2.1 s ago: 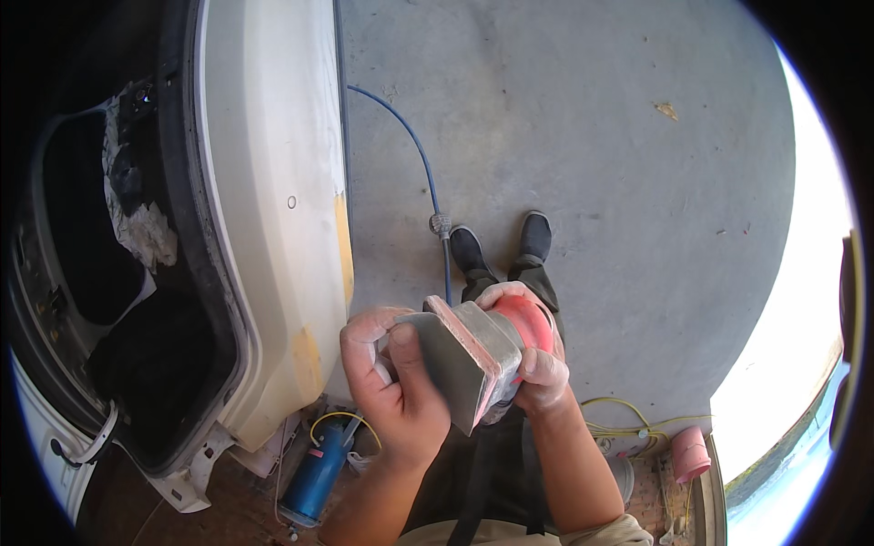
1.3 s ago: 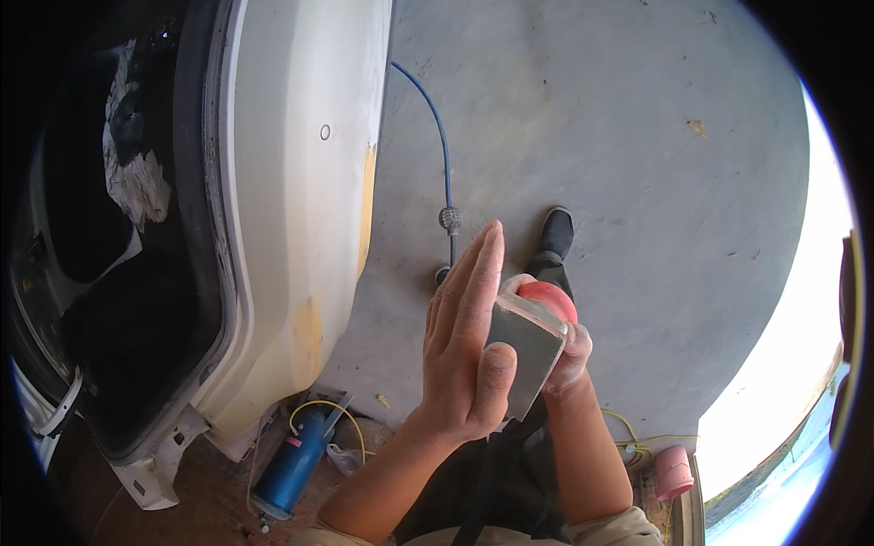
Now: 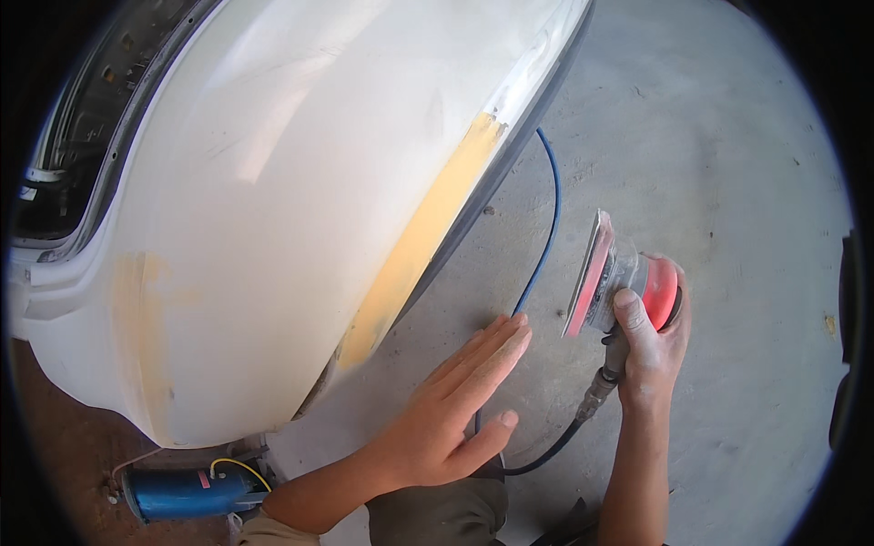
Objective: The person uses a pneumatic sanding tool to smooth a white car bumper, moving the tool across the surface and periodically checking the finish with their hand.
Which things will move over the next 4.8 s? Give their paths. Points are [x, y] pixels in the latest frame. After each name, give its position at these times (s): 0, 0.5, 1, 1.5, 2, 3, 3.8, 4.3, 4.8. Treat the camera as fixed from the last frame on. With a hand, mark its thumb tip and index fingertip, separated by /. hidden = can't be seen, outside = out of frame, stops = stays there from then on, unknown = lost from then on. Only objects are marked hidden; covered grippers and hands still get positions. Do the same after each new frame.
red and gray pneumatic sander: [621, 283] [395, 347] [480, 220] [415, 326] [442, 314] [536, 277] [519, 300] [444, 389] [461, 357]
left hand: [506, 410]/[521, 331] [243, 505]/[251, 487] [159, 455]/[92, 370] [170, 459]/[102, 395] [179, 480]/[111, 434] unknown
right hand: [616, 281]/[642, 261] [423, 373]/[424, 341] [492, 264]/[521, 184] [433, 346]/[453, 300] [449, 341]/[481, 277] [560, 343]/[604, 239] [529, 349]/[568, 265] [484, 401]/[497, 360] [480, 389]/[526, 327]

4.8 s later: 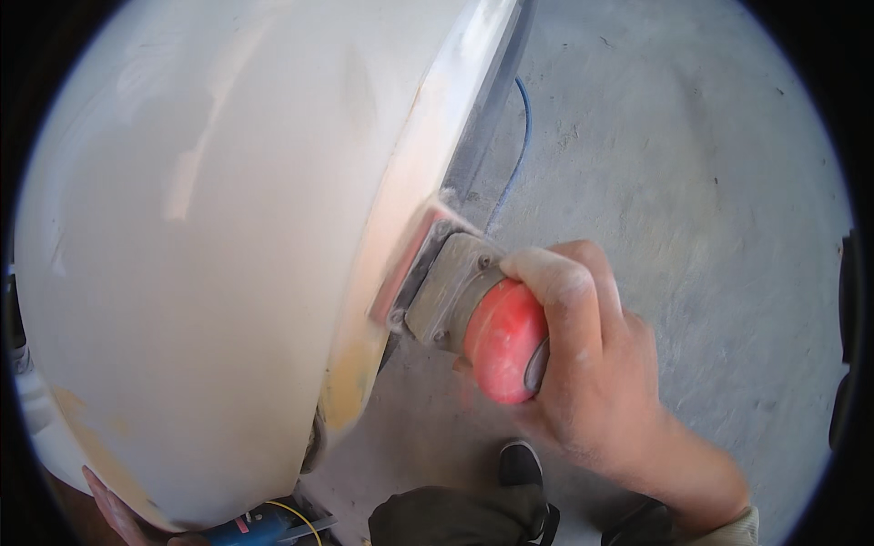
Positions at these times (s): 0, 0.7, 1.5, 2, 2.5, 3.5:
red and gray pneumatic sander: [460, 300] [450, 297] [456, 210] [430, 213] [487, 178] [403, 358]
left hand: [165, 538]/[96, 476] [152, 544]/[81, 471] [139, 536]/[77, 463] outside/[81, 475] [157, 521]/[93, 456] [150, 526]/[78, 452]
right hand: [492, 339]/[526, 245] [466, 325]/[505, 200] [468, 296]/[514, 182] [441, 301]/[487, 196] [501, 221]/[517, 133] [444, 378]/[435, 333]

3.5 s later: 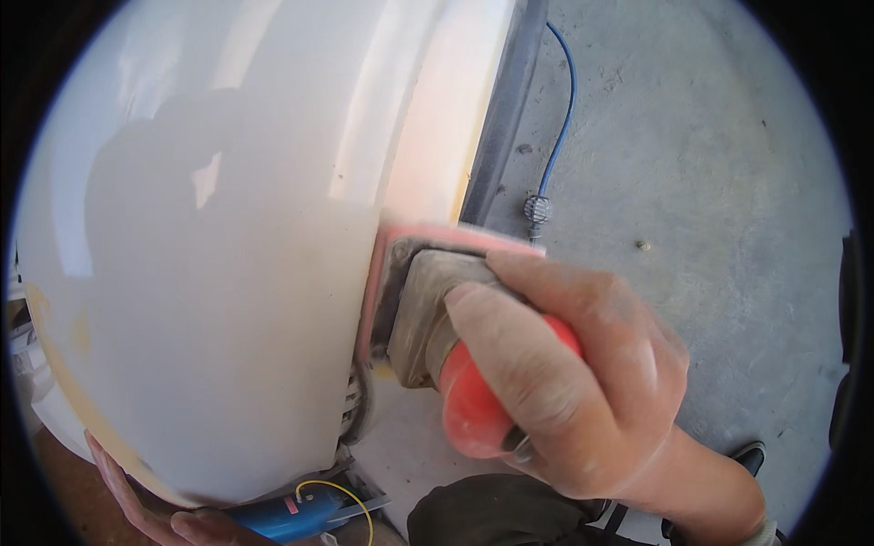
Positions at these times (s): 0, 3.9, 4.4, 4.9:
red and gray pneumatic sander: [440, 332] [404, 368] [415, 309] [405, 388]
right hand: [494, 356]/[477, 296] [434, 375]/[400, 346] [452, 357]/[429, 308] [447, 395]/[420, 355]

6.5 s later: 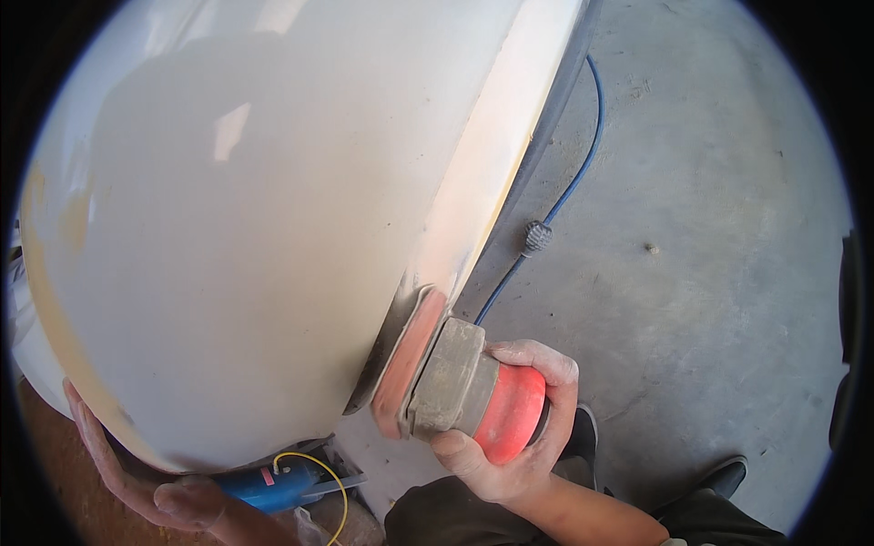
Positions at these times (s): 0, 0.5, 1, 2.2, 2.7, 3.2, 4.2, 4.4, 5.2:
red and gray pneumatic sander: [457, 382] [527, 355] [503, 357] [482, 364] [499, 370] [489, 363] [508, 329] [491, 336] [488, 336]
left hand: [160, 504]/[82, 400] [151, 511]/[78, 405] [473, 443]/[492, 410] [465, 427]/[484, 399] [489, 439]/[503, 420] [499, 436]/[502, 407] [457, 421]/[476, 401] [458, 424]/[475, 398] [458, 428]/[469, 401]
right hand: [411, 453]/[508, 354] [479, 415]/[595, 326] [447, 427]/[559, 377] [416, 423]/[438, 385] [432, 435]/[450, 408] [443, 423]/[442, 399] [452, 401]/[526, 359] [433, 411]/[483, 373] [432, 413]/[489, 368]

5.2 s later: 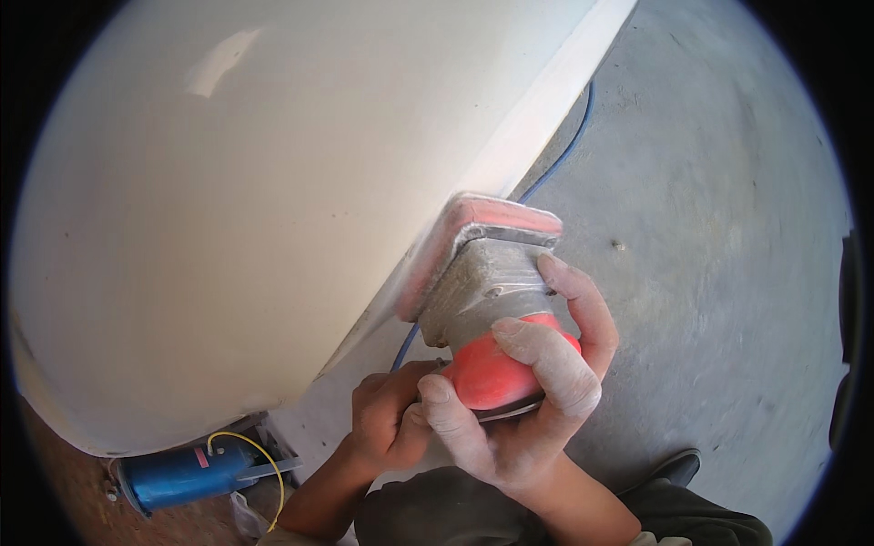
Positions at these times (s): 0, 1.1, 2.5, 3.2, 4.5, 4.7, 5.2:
red and gray pneumatic sander: [485, 296] [476, 283] [481, 319] [534, 184] [603, 139] [561, 239] [562, 208]
left hand: [439, 400]/[445, 372] [450, 397]/[451, 359] [269, 484]/[216, 473] unknown
right hand: [423, 379]/[517, 317] [434, 389]/[533, 315] [449, 373]/[537, 301] [517, 278]/[588, 188] [583, 218]/[650, 133] [520, 303]/[600, 196] [542, 288]/[614, 194]

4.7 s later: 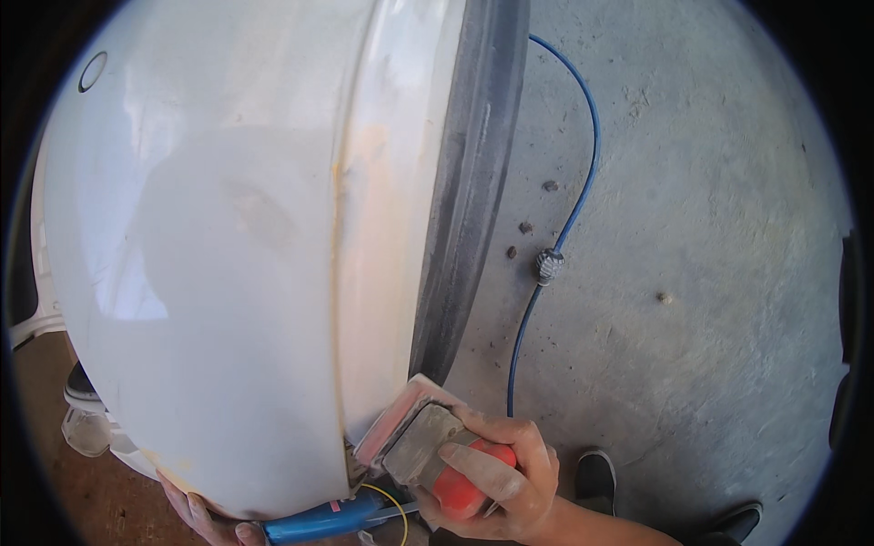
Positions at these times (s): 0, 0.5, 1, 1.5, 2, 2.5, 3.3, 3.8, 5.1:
red and gray pneumatic sander: [427, 450] [445, 416] [425, 437] [422, 465] [449, 441] [459, 418] [447, 445] [473, 457] [513, 257]
left hand: [233, 525]/[178, 485] [236, 529]/[177, 488] [236, 532]/[173, 482] [236, 535]/[172, 485] [238, 539]/[172, 488] outside/[186, 492] [244, 544]/[176, 487] [238, 529]/[190, 475] [259, 532]/[214, 481]
right hand: [417, 479]/[435, 433] [445, 464]/[475, 409] [411, 477]/[445, 435] [413, 482]/[442, 445] [443, 471]/[468, 444] [462, 457]/[483, 419] [444, 456]/[462, 427] [489, 497]/[507, 366] [569, 212]/[491, 181]

